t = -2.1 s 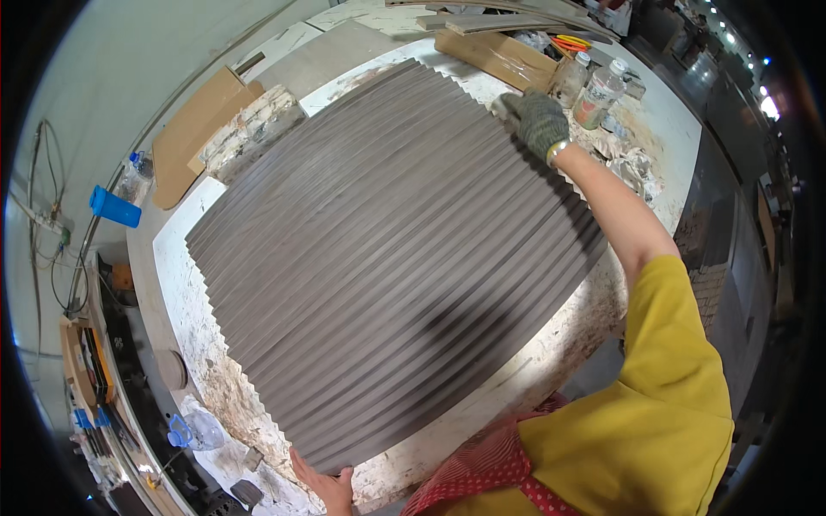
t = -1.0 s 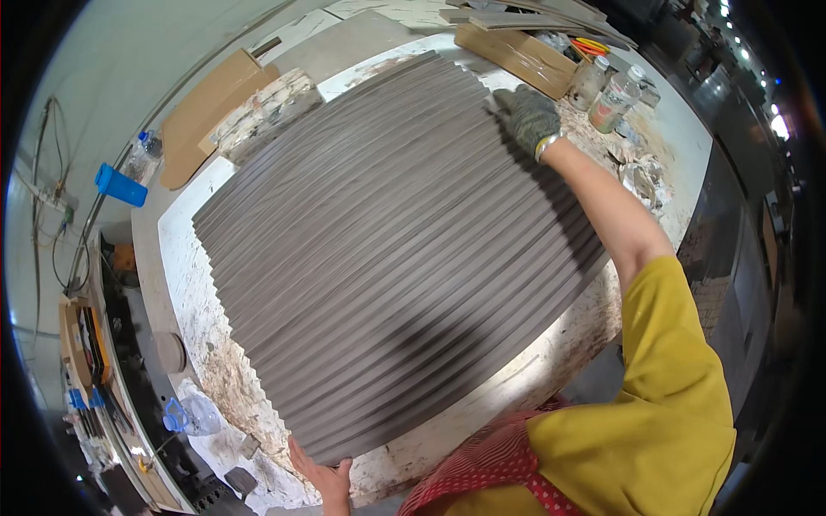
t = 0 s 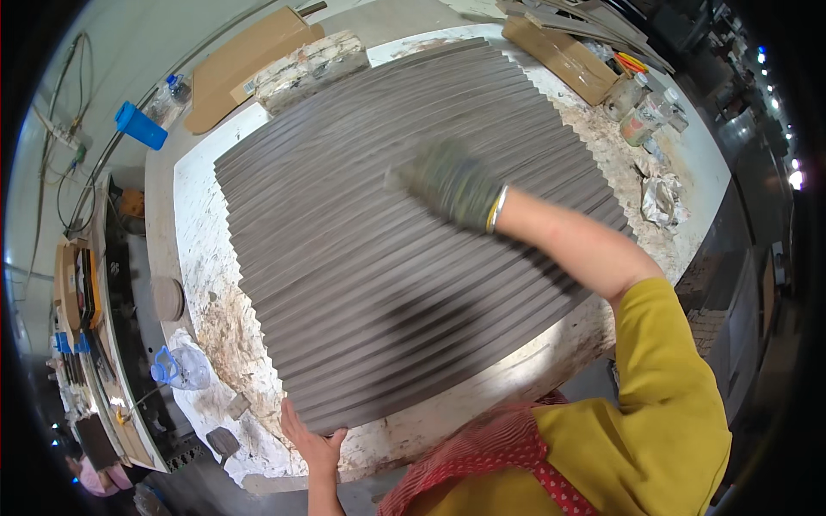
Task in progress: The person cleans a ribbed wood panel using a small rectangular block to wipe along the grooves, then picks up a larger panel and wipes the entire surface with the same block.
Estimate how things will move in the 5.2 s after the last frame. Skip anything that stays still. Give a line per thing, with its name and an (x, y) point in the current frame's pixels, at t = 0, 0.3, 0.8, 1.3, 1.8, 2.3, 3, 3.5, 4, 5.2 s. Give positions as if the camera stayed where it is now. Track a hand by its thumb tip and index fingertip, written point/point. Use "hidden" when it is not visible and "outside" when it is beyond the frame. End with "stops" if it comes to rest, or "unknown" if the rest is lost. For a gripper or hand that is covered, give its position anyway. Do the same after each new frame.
small gray rectangular block: (396, 178) (436, 132) (347, 261) (273, 266) (253, 261) (248, 276) (282, 217) (328, 218) (323, 256) (234, 216)
left hand: (351, 426)/(295, 401) (351, 424)/(297, 399) (352, 427)/(304, 395) (365, 420)/(304, 392) (353, 417)/(302, 390) (258, 300)/(249, 278) (252, 278)/(242, 260) (261, 273)/(244, 254) (260, 278)/(244, 259) (265, 274)/(250, 257)
right hand: (448, 128)/(450, 123) (447, 144)/(448, 145) (374, 250)/(359, 243) (301, 291)/(285, 283) (274, 284)/(264, 276) (269, 270)/(262, 264) (286, 241)/(281, 234) (361, 219)/(356, 209) (356, 241)/(342, 231) (256, 220)/(243, 214)

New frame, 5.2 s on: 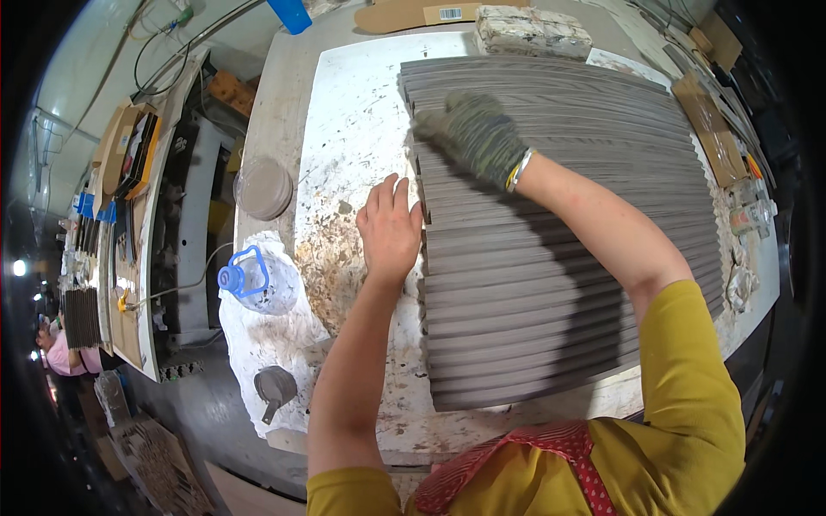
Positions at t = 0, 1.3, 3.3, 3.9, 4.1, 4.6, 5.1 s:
small gray rectangular block: (422, 126) (413, 108) (597, 117) (638, 111) (499, 128) (581, 124) (694, 124)
left hand: (417, 205)/(404, 180) (411, 207)/(402, 179) (396, 176)/(380, 153) (382, 180)/(374, 150) (363, 187)/(358, 156) (357, 186)/(350, 157) (348, 186)/(348, 158)
right hand: (448, 143)/(434, 129) (442, 112)/(435, 103) (592, 134)/(587, 133) (637, 115)/(637, 109) (513, 129)/(512, 129) (600, 129)/(599, 130) (690, 136)/(691, 128)

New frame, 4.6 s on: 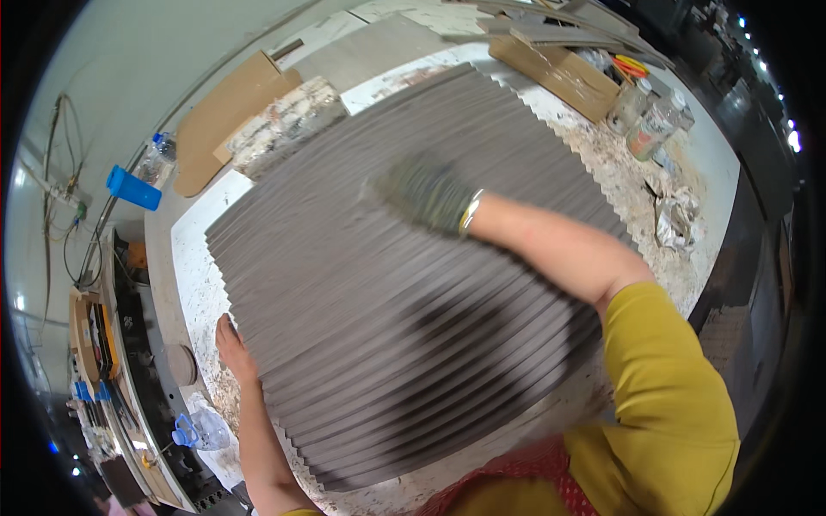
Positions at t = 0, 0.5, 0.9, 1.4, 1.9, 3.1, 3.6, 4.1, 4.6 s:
small gray rectangular block: (373, 190) (523, 85) (559, 95) (544, 89) (507, 75) (494, 76) (357, 138) (500, 53) (477, 58)
left hand: (237, 332)/(222, 313) (233, 333)/(223, 312) (232, 331)/(223, 311) (233, 334)/(223, 315) (232, 333)/(225, 313) (234, 333)/(225, 316) (230, 338)/(222, 319) (207, 321)/(204, 313) (200, 232)/(208, 235)
right hand: (393, 182)/(401, 178) (523, 103)/(521, 92) (544, 100)/(544, 93) (531, 93)/(532, 87) (510, 84)/(507, 79) (490, 78)/(494, 73) (367, 136)/(371, 134) (504, 46)/(505, 51) (481, 46)/(477, 56)

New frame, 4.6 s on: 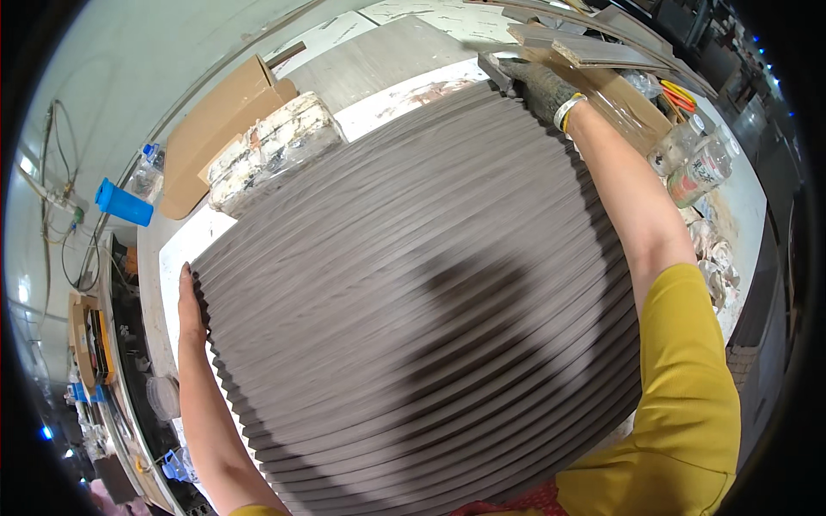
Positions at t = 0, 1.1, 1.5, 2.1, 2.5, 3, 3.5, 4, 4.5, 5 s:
small gray rectangular block: (494, 71) (480, 94) (459, 99) (510, 76) (436, 105) (391, 120) (388, 123) (329, 156) (227, 233) (204, 243)
left hand: (181, 269)/(192, 267) (199, 266)/(193, 254) (197, 269)/(191, 257) (198, 264)/(193, 251) (205, 261)/(199, 249) (211, 256)/(202, 246) (223, 247)/(211, 234) (225, 247)/(214, 234) (197, 281)/(203, 266) (220, 289)/(207, 268)
right hand: (499, 57)/(493, 68) (501, 98)/(489, 89) (461, 107)/(457, 101) (509, 78)/(510, 77) (443, 109)/(443, 98) (377, 126)/(390, 116) (380, 131)/(394, 126) (318, 158)/(349, 147) (220, 239)/(243, 222) (221, 252)/(209, 243)

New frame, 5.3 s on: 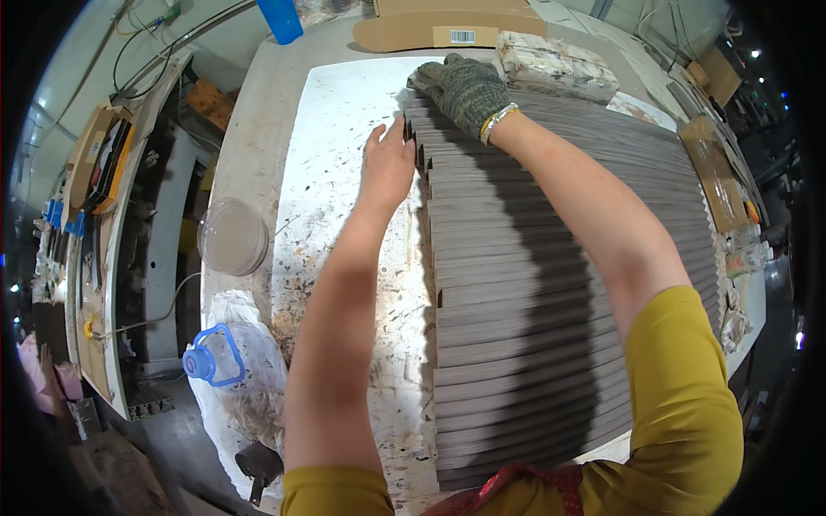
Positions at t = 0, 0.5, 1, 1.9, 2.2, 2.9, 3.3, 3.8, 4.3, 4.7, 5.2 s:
small gray rectangular block: (417, 81) (433, 73) (476, 91) (661, 243) (607, 350) (420, 489) (353, 493) (244, 451) (269, 464) (279, 467) (279, 478)
flat metal scraper blade: (257, 490) (257, 490) (257, 490) (257, 490) (257, 490) (249, 466) (233, 473) (220, 448) (231, 461) (246, 464) (261, 469)
left hand: (409, 143)/(399, 119) (408, 141)/(397, 119) (394, 147)/(385, 124) (405, 212)/(403, 212) (445, 467)/(448, 456) (254, 473)/(242, 459) (219, 471)/(215, 468) (197, 437)/(206, 450) (205, 452)/(214, 461) (225, 470)/(233, 477) (246, 481)/(257, 489)
right hand: (428, 92)/(421, 78) (430, 85)/(427, 74) (476, 97)/(480, 91) (666, 261)/(658, 249) (634, 356)/(591, 351) (443, 484)/(422, 490) (367, 496)/(352, 488) (279, 456)/(247, 443) (271, 469)/(276, 454) (291, 461)/(282, 473) (291, 473)/(278, 483)

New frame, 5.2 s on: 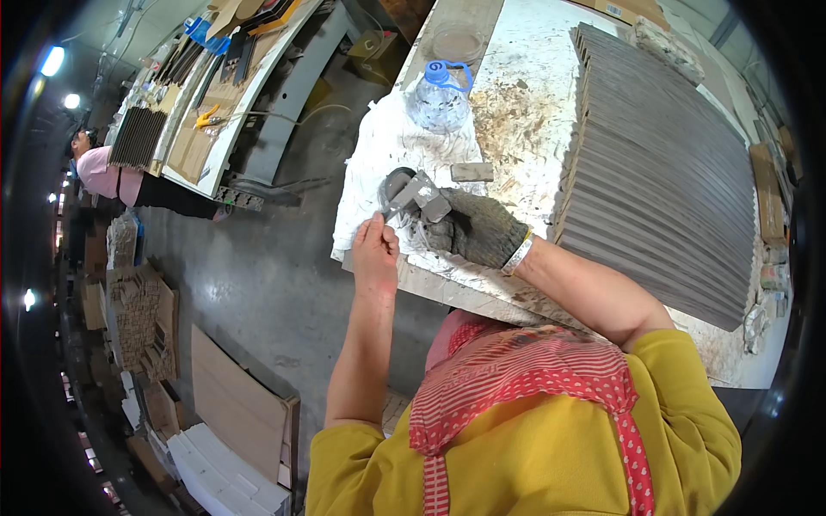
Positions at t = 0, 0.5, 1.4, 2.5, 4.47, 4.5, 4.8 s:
small gray rectangular block: (430, 196) (427, 195) (428, 186) (656, 208) (594, 42) (601, 43) (601, 51)
flat metal scraper blade: (404, 197) (421, 208) (413, 201) (389, 205) stops
left hand: (375, 212)/(380, 224) (392, 221)/(395, 231) (386, 220)/(393, 231) (494, 211)/(496, 194) (537, 96)/(535, 88) stops
right hand: (446, 192)/(426, 201) (444, 190)/(429, 199) (440, 183)/(430, 197) (672, 220)/(644, 208) (601, 52)/(600, 51) (604, 51)/(604, 51) (608, 59)/(608, 59)

